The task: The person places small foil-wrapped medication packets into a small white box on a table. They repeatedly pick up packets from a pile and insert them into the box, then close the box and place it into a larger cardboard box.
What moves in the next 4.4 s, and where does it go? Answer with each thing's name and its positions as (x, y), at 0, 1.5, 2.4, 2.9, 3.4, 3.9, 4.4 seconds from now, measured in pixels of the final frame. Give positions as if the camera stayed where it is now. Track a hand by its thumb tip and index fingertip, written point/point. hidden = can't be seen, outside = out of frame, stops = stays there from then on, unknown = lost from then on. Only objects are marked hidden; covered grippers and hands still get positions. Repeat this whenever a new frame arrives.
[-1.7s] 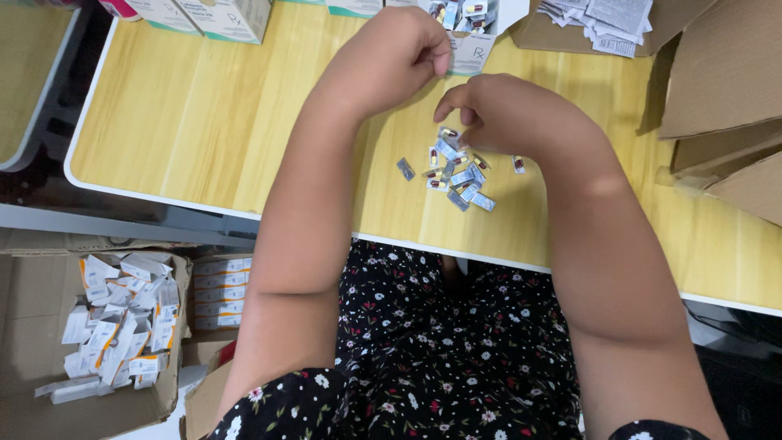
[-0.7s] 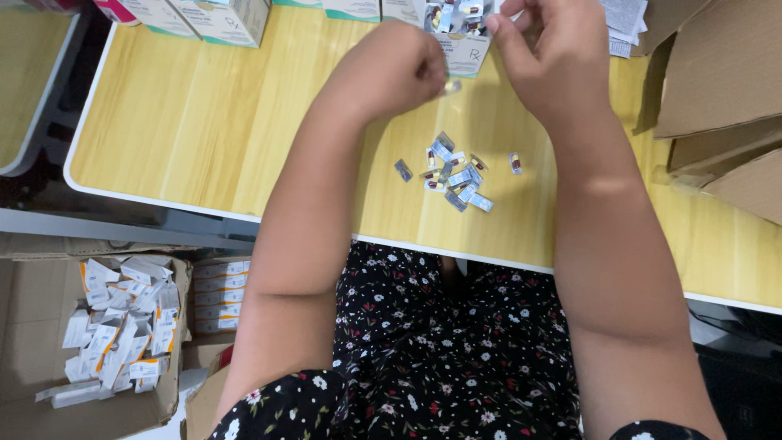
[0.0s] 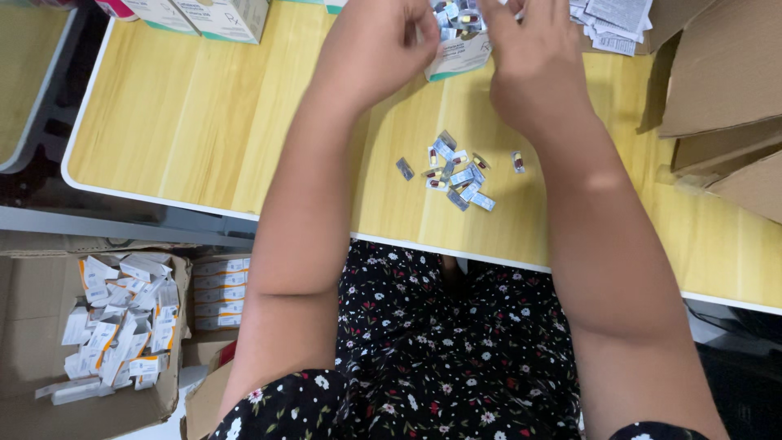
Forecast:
foil capsule packet: (447, 139) (451, 117) hidden hidden hidden hidden hidden
foil capsule packet: (404, 169) (404, 169) (404, 169) (404, 169) (404, 172) (419, 146) (435, 117)
left hand: (439, 47)/(428, 42) (437, 116)/(433, 108) (432, 146)/(429, 130) (408, 149)/(411, 114) (388, 173)/(397, 133) (392, 187)/(400, 164) (425, 122)/(418, 110)
right hand: (516, 52)/(486, 9) (459, 87)/(469, 80) (457, 143)/(463, 121) (479, 40)/(491, 39) (437, 165)/(419, 154) (485, 36)/(498, 33) (468, 186)/(452, 145)

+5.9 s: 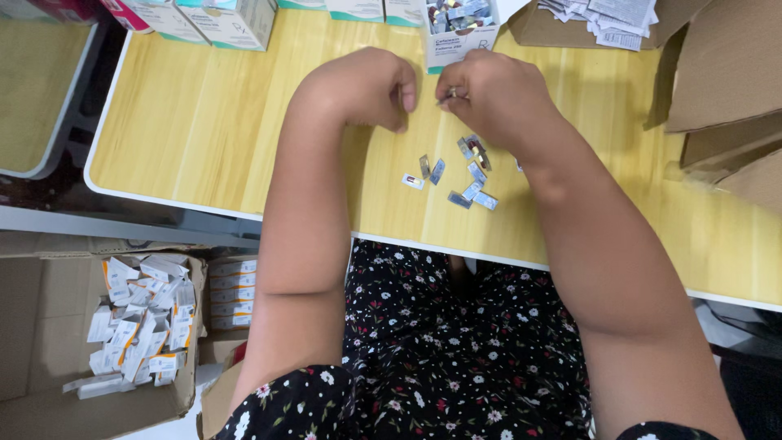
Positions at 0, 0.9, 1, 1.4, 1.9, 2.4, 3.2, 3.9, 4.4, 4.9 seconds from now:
foil capsule packet: (437, 171) (437, 171) (437, 171) (439, 154) (443, 151) (444, 106) hidden hidden hidden hidden
foil capsule packet: (464, 148) (464, 148) (464, 148) (464, 148) (464, 148) (464, 148) (464, 148) (464, 148) (465, 141) (436, 111)
foil capsule packet: (477, 145) (477, 145) (477, 145) (477, 145) (477, 145) (477, 145) (477, 145) (477, 145) (474, 133) (463, 120)
left hand: (395, 130)/(401, 108) (406, 136)/(411, 127) (390, 132)/(397, 117) (390, 141)/(397, 121) (424, 171)/(416, 138) (430, 110)/(426, 99) (415, 96)/(408, 68) (417, 114)/(411, 94) (453, 156)/(447, 134) (428, 125)/(417, 101)
right hand: (447, 107)/(442, 96) (467, 113)/(460, 97) (451, 167)/(439, 144) (442, 150)/(441, 142) (492, 9)/(502, 21) (462, 110)/(460, 98) (421, 195)/(421, 176) (477, 35)/(487, 27) (489, 152)/(487, 128) (488, 121)/(481, 115)

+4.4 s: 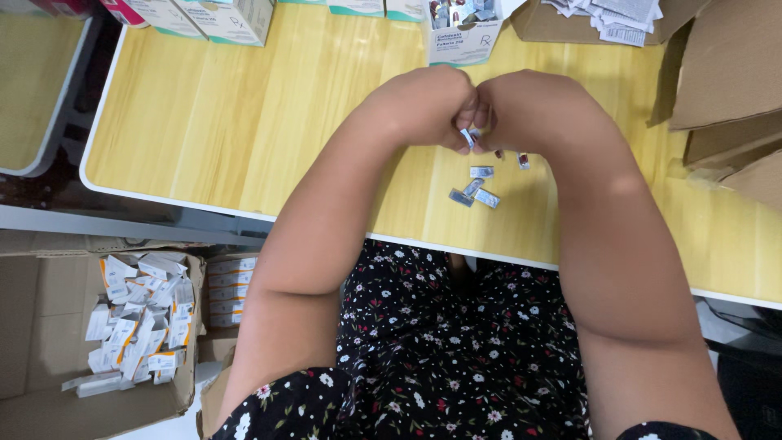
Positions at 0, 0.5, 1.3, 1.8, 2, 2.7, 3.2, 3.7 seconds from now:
foil capsule packet: (468, 138) (438, 108) hidden hidden hidden hidden hidden hidden
foil capsule packet: (477, 130) (466, 116) hidden hidden hidden hidden hidden hidden
foil capsule packet: (499, 154) (499, 154) (499, 154) (502, 138) hidden hidden hidden hidden
foil capsule packet: (481, 172) (481, 172) (481, 172) (481, 172) (481, 172) (481, 172) (473, 152) hidden
left hand: (455, 153)/(449, 131) (431, 122)/(419, 97) (458, 13)/(449, 3) (492, 153)/(501, 143) (494, 104)/(497, 98) outside/(423, 3) (455, 0)/(432, 17) (451, 0)/(438, 5)
right hand: (492, 149)/(490, 125) (491, 118)/(484, 112) (522, 11)/(526, 19) (528, 165)/(534, 127) (530, 158)/(529, 123) (498, 42)/(510, 20) (483, 158)/(487, 144) (491, 31)/(508, 14)

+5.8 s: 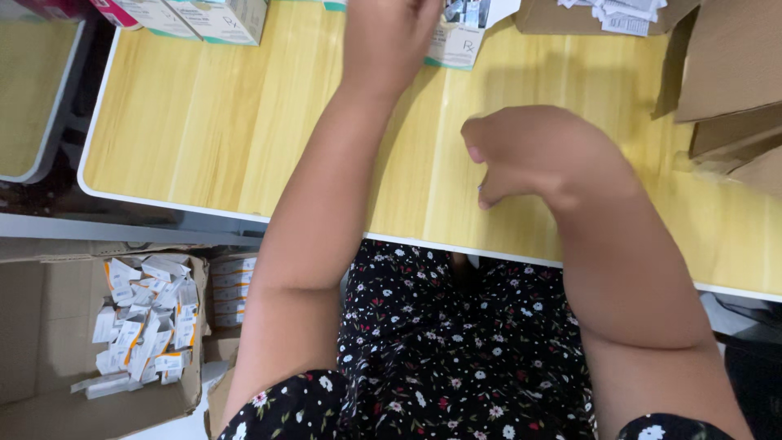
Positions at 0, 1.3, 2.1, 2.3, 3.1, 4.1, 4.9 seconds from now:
small open white medicine box: (461, 29) (498, 36) (512, 16) stops
handful of foil capsule packets: hidden hidden hidden hidden hidden outside (780, 45)
left hand: outside (471, 5)/(451, 14) outside outside outside outside outside
right hand: (488, 199)/(487, 154) outside unknown

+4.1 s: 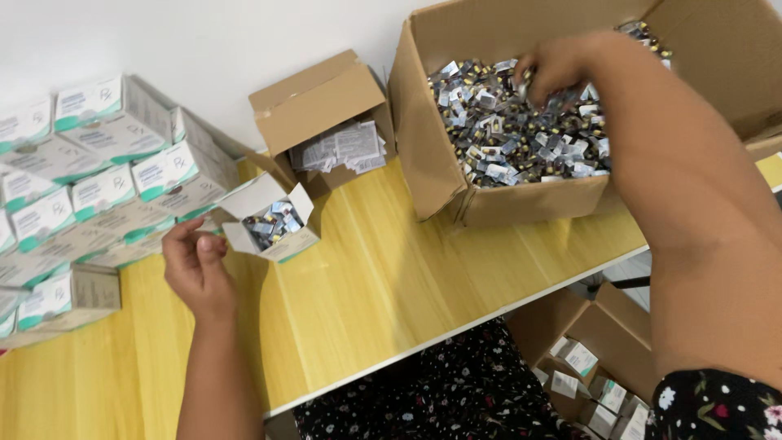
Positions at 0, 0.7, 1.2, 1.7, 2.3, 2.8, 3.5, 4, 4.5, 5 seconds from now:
handful of foil capsule packets: (528, 86) (409, 191) (313, 275) (316, 290) (320, 310) stops
left hand: (205, 237)/(199, 223) (207, 250)/(204, 238) (220, 273)/(197, 261) (301, 284)/(293, 285) (312, 306)/(315, 287) (266, 271)/(254, 266) (296, 304)/(297, 286) (298, 311)/(295, 291) (278, 290)/(270, 267) (226, 266)/(218, 261)

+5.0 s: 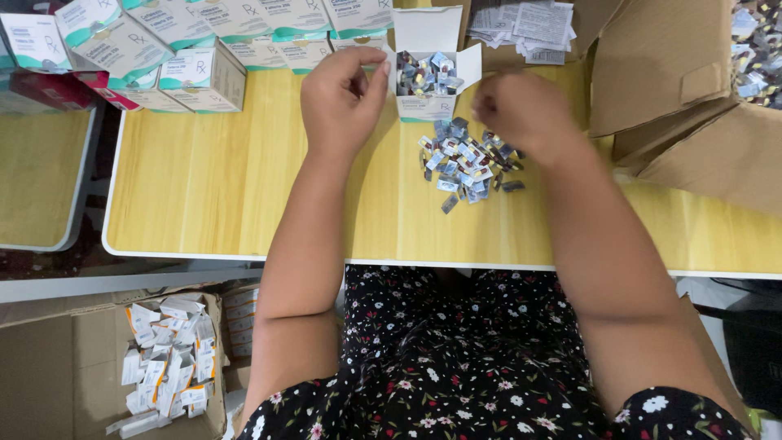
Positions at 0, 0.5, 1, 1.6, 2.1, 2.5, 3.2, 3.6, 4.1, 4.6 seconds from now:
left hand: (387, 67)/(381, 57) (417, 149)/(432, 130) (423, 160)/(425, 147) (415, 136)/(418, 129) (397, 71)/(389, 53) (410, 83)/(396, 73) (437, 136)/(453, 125) (434, 142)/(433, 139) (442, 127)/(445, 118) (413, 75)/(416, 62)
right hand: (479, 119)/(479, 113) (476, 97)/(477, 87) (476, 139)/(468, 126) (502, 54)/(505, 45) (463, 134)/(467, 122) (462, 106)/(461, 93) (512, 132)/(508, 119) (471, 95)/(482, 74) (480, 144)/(473, 134) (482, 143)/(479, 136)

